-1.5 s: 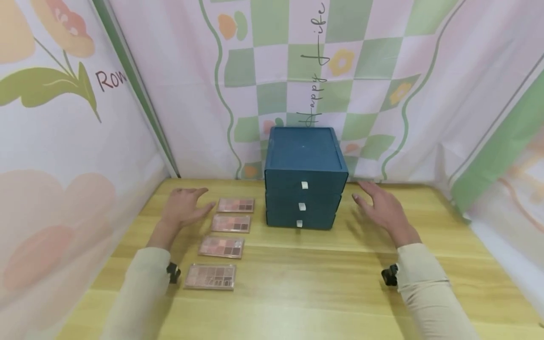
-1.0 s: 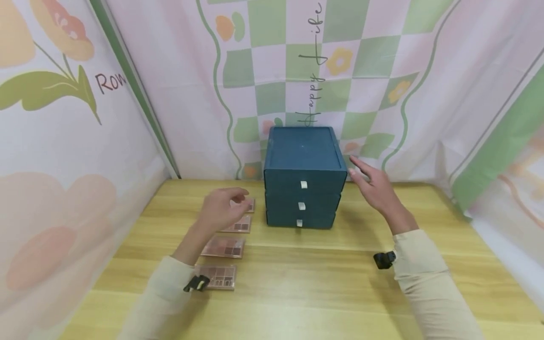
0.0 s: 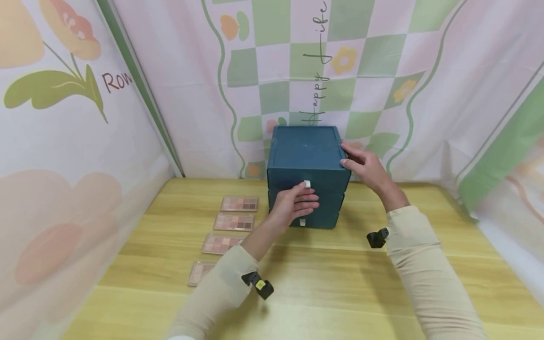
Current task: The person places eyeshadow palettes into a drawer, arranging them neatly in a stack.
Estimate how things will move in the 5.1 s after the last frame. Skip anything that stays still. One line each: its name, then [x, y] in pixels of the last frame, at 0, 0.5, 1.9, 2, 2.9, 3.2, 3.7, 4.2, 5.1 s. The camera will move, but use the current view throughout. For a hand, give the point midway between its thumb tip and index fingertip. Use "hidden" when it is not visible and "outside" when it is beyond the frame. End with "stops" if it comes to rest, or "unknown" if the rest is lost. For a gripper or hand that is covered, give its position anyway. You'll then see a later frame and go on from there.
teal drawer with white pull tab: [309, 180] [308, 181] [310, 192] [310, 193] [310, 203] [312, 206] [313, 211] stops
left hand: [322, 187] [326, 184] [327, 199] [327, 201] [328, 216] [330, 222] [331, 232] [332, 239] [317, 247]

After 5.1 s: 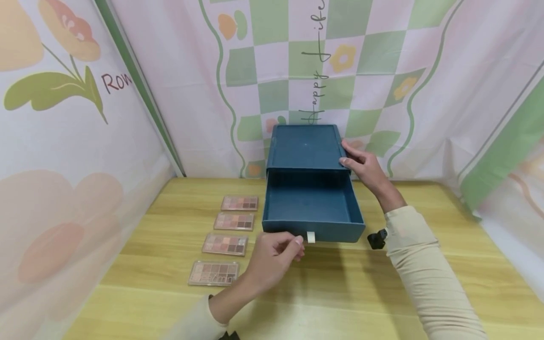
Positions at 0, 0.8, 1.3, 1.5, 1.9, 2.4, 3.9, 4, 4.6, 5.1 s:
left hand: [315, 246] [256, 190] [244, 172] [244, 173] [242, 183] [239, 197] [244, 206] [244, 206] [244, 204] [243, 199]

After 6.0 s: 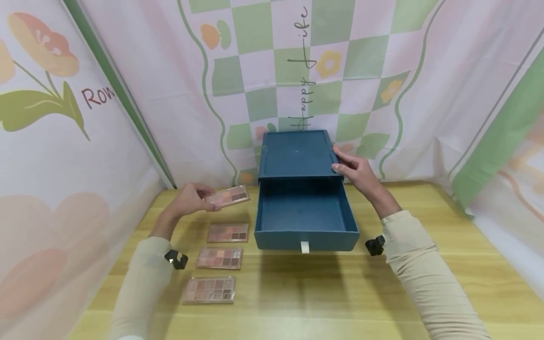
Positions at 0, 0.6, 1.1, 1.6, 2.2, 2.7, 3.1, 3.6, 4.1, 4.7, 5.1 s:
pink eyeshadow palette: [226, 196] [224, 192] [223, 187] [244, 188] [276, 189] [294, 196] [303, 202] [311, 207] [317, 210] stops
left hand: [228, 201] [225, 197] [222, 192] [241, 192] [273, 192] [291, 197] [301, 201] [310, 206] [316, 209] [316, 212] [313, 217]

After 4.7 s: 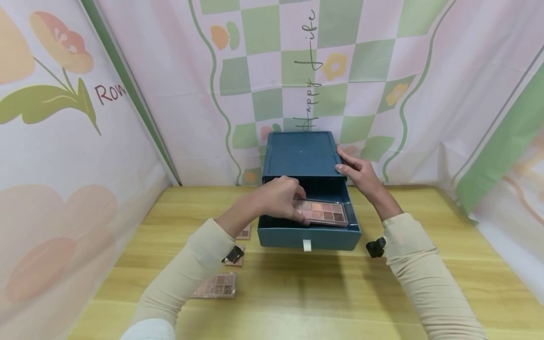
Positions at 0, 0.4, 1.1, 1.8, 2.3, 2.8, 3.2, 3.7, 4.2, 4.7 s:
left hand: [318, 212] [315, 217] [313, 205] [276, 194] [249, 193] [223, 195] [221, 210] [228, 227] [231, 231] [232, 233]

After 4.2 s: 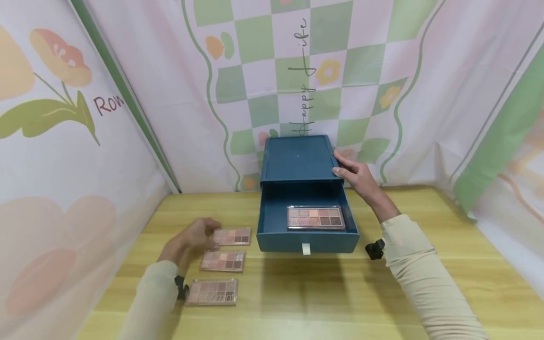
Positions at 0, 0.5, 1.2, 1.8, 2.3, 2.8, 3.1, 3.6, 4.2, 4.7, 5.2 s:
pink eyeshadow palette: [231, 236] [230, 236] [228, 236] [225, 230] [220, 225] [218, 219] [217, 214] [215, 207] [216, 205] [219, 200] [219, 201]
left hand: [231, 236] [232, 238] [232, 238] [229, 233] [224, 228] [223, 222] [222, 219] [221, 214] [224, 211] [228, 208] [234, 205]

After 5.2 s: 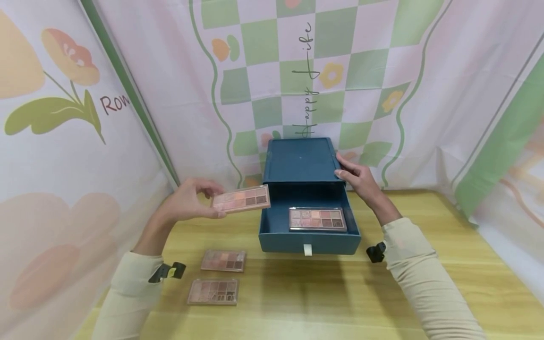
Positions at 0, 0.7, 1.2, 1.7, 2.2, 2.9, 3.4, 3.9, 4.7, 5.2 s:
pink eyeshadow palette: [241, 199] [272, 198] [293, 204] [306, 210] [317, 215] [321, 217] stops
left hand: [237, 206] [269, 203] [288, 207] [302, 209] [314, 214] [317, 215] [316, 216] [307, 207] [268, 191] [245, 199]

